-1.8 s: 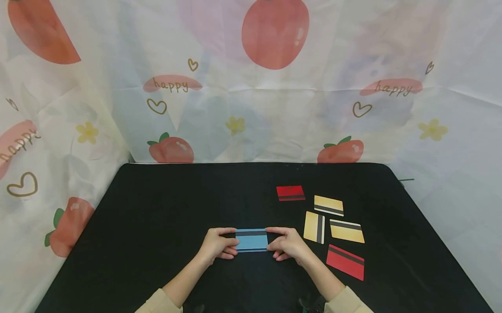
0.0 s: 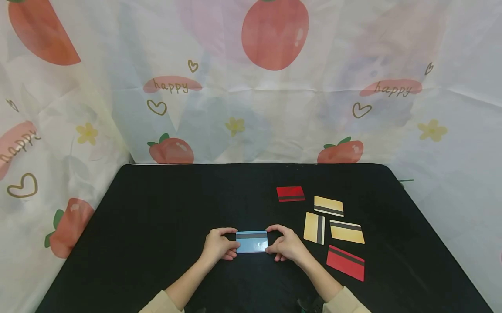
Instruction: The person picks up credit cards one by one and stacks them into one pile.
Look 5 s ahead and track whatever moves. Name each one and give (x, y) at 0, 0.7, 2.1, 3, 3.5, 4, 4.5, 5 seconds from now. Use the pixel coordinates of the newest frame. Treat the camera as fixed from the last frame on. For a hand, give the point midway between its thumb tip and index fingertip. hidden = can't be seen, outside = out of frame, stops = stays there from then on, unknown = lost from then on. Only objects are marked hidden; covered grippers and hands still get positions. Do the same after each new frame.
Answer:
left hand: (248, 237) (248, 236) (253, 211) (276, 191) (278, 185) (281, 182) (284, 187) (285, 192)
right hand: (274, 239) (274, 239) (298, 208) (315, 190) (320, 185) (319, 183) (317, 184) (314, 186)

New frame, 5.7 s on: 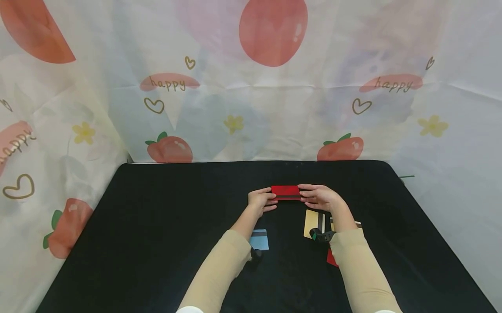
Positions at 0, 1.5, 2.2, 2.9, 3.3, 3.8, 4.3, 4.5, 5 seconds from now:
red credit card: (285, 193) (274, 197) (266, 205) (258, 214) (254, 222) (252, 229) (251, 235) stops
left hand: (282, 191) (269, 193) (262, 201) (253, 210) (249, 217) (247, 224) (247, 229) (246, 231) (246, 234)
right hand: (310, 188) (297, 194) (290, 202) (282, 210) (279, 216) (276, 224) (275, 230) stops

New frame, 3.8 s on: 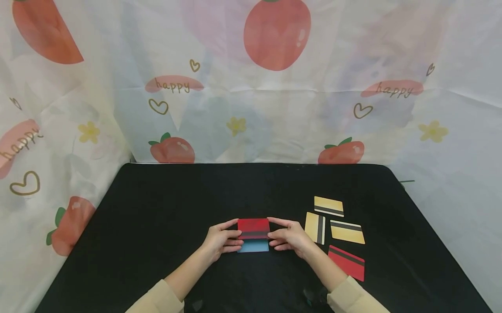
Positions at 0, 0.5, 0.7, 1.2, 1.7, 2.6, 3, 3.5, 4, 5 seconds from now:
red credit card: (253, 229) (253, 235) stops
left hand: (248, 225) (248, 230) (247, 232) (247, 234) (246, 235) (246, 236) (247, 235) (247, 234) (246, 233) (285, 226)
right hand: (277, 225) (276, 232) (276, 233) (275, 235) (273, 236) (274, 238) (274, 238) (273, 238) (274, 235) (328, 226)

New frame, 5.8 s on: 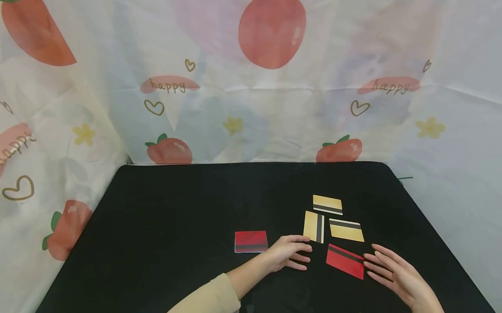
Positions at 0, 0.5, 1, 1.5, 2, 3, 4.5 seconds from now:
red credit card: (345, 261) (345, 261) (344, 260) (343, 259) (343, 262) (337, 265) (303, 230)
left hand: (319, 242) (326, 237) (332, 237) (332, 238) (336, 250) (336, 254) (300, 220)
right hand: (381, 248) (390, 255) (388, 257) (385, 256) (383, 257) (369, 257) (326, 223)

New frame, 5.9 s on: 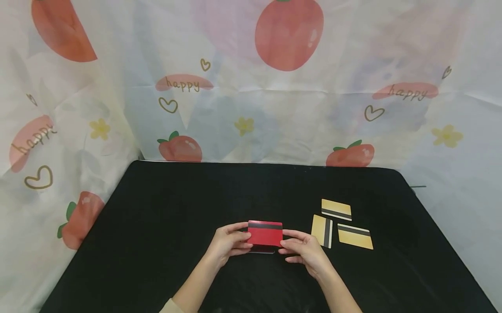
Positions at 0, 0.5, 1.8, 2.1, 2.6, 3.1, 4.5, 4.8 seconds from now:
red credit card: (265, 233) (259, 240) stops
left hand: (258, 227) (253, 234) stops
right hand: (290, 234) (283, 240) stops

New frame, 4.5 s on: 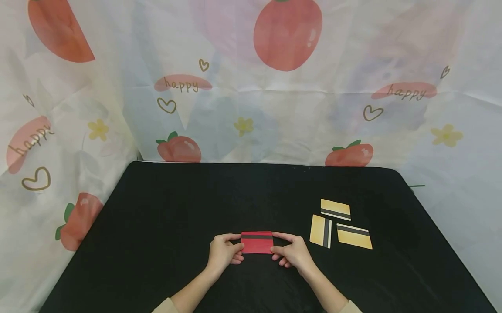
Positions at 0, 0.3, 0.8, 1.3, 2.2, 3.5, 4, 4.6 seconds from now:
left hand: (253, 239) (252, 238) (254, 236) (279, 232) (317, 222) (319, 225) (321, 232) (321, 230)
right hand: (280, 240) (280, 240) (294, 235) (331, 230) (351, 229) (348, 228) (348, 229) (343, 228)

